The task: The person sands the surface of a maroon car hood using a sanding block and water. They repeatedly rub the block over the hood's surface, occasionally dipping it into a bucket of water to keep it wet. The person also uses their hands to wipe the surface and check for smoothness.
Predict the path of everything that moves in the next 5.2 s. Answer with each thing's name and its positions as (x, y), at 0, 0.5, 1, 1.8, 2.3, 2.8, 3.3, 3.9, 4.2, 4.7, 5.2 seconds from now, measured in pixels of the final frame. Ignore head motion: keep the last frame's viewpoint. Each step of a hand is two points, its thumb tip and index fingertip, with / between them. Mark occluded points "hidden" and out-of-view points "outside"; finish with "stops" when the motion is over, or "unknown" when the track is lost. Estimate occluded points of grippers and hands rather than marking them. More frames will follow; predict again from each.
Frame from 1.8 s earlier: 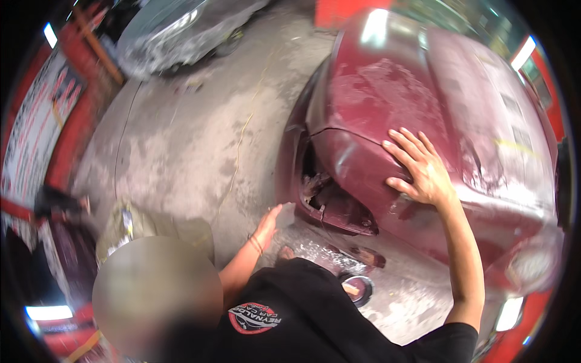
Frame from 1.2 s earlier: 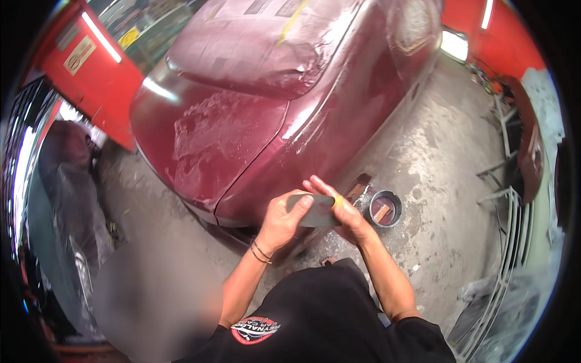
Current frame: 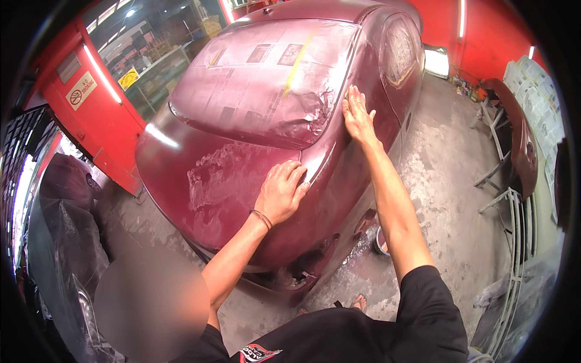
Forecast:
sanding block wrapped in gray sandpaper: (346, 107) (343, 140) (331, 163) (357, 86) (362, 96) (367, 105) (371, 113) (368, 131) (367, 141) (355, 150) (357, 172)
left hand: (305, 184)/(303, 168) (326, 174)/(323, 154) (315, 183)/(312, 159) (321, 183)/(318, 159) (319, 186)/(322, 164) (317, 188)/(321, 166) (315, 186)/(319, 164) (316, 182)/(321, 161) (351, 143)/(357, 129) (356, 118)/(361, 102) (356, 116)/(362, 103)
right hand: (343, 103)/(352, 88) (336, 147)/(349, 127) (321, 180)/(324, 155) (353, 97)/(357, 82) (357, 98)/(364, 87) (377, 103)/(379, 97) (366, 120)/(374, 110) (354, 139)/(364, 125) (362, 155)/(368, 139) (351, 166)/(354, 146) (354, 188)/(359, 168)

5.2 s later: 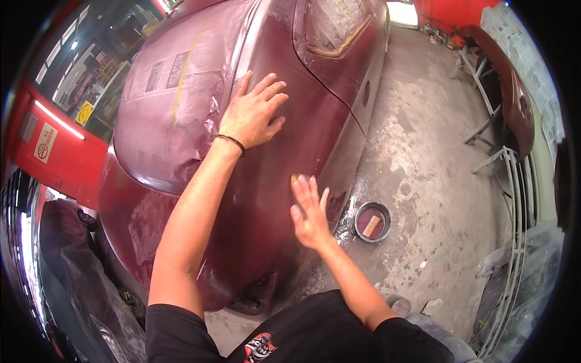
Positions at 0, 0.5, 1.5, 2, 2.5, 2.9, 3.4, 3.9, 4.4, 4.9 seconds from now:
sanding block wrapped in gray sandpaper: (296, 186) (311, 188) (340, 149) (352, 143) (349, 140) (345, 127) (298, 216) (277, 258) (309, 227) (332, 217)
left hand: (279, 117)/(283, 96) (273, 119)/(281, 96) (262, 122)/(275, 97) (255, 125)/(270, 100) (257, 124)/(271, 99) (258, 121)/(270, 97) (267, 116)/(276, 92) (272, 129)/(275, 107) (270, 147)/(276, 124) (278, 149)/(282, 125)
right hand: (295, 206)/(298, 180) (304, 200)/(312, 178) (336, 150)/(343, 141) (349, 140)/(353, 138) (346, 137)/(352, 132) (340, 129)/(346, 120) (285, 229)/(297, 204) (268, 271)/(278, 249) (303, 239)/(314, 219) (330, 219)/(337, 207)

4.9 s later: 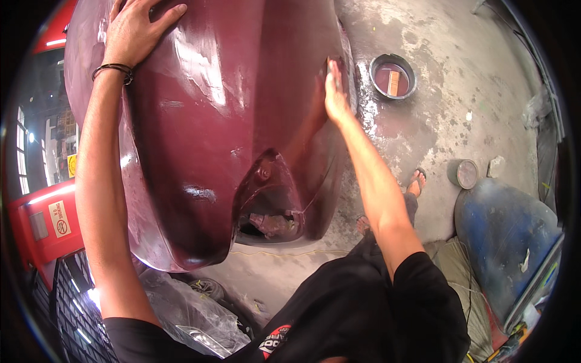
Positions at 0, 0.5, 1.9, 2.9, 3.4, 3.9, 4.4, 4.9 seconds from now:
sanding block wrapped in gray sandpaper: (330, 73) (338, 94) (337, 126) (463, 240) (482, 185) (502, 154) (486, 169) (512, 95)
left hand: (181, 12)/outside (172, 9)/outside (156, 32)/(159, 8) unknown
right hand: (326, 74)/(330, 61) (334, 94)/(338, 83) (334, 127)/(335, 117) (471, 237)/(466, 233) (488, 183)/(478, 181) (509, 150)/(500, 156) (494, 164)/(483, 172) (513, 86)/(507, 95)

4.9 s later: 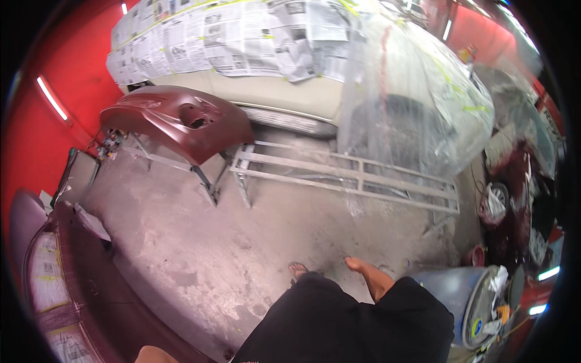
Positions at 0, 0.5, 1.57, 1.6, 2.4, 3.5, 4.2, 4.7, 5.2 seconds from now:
sanding block wrapped in gray sandpaper: (348, 261) (184, 220) outside outside (271, 337) outside outside outside outside
right hand: (343, 258)/(345, 263) (180, 211)/(181, 215) outside outside (286, 347)/(285, 343) outside unknown

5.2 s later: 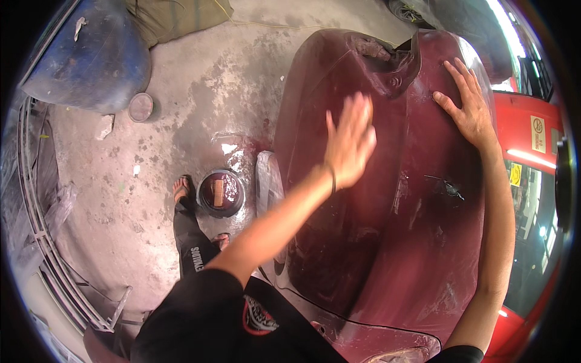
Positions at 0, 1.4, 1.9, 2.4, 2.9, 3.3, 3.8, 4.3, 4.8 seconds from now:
sanding block wrapped in gray sandpaper: (361, 111) (354, 68) (349, 64) hidden hidden hidden hidden hidden hidden
left hand: (374, 136)/(366, 103) (371, 79)/(355, 62) (366, 74)/(350, 58) (328, 101)/(318, 87) (309, 125)/(301, 111) (306, 134)/(300, 124) (323, 57)/(315, 55) (317, 33)/(310, 34) (342, 37)/(333, 34)
right hand: (437, 96)/(448, 64) (438, 101)/(449, 65) (444, 96)/(451, 61) (445, 87)/(451, 55) (447, 81)/(452, 51) (446, 102)/(454, 69) (441, 104)/(451, 67) (437, 99)/(450, 61) (437, 100)/(450, 65)

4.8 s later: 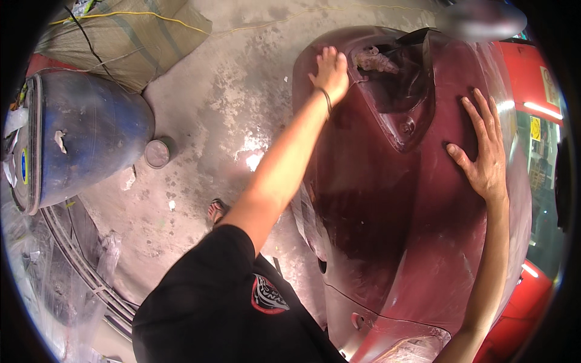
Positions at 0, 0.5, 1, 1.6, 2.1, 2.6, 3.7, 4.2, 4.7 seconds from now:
sanding block wrapped in gray sandpaper: hidden hidden hidden (424, 212) hidden hidden hidden hidden (474, 92)
left hand: (343, 55)/(330, 47) (375, 121)/(357, 93) (390, 162)/(377, 128) (423, 236)/(431, 205) (440, 200)/(450, 166) (450, 143)/(453, 107) (442, 154)/(459, 123) (428, 154)/(452, 139) (477, 87)/(479, 97)
right hand: (450, 144)/(467, 100) (449, 143)/(466, 101) (459, 122)/(463, 94) (453, 97)/(451, 71) (459, 108)/(456, 75) (464, 117)/(465, 84) (480, 125)/(489, 104) (478, 129)/(489, 115) (493, 134)/(505, 135)

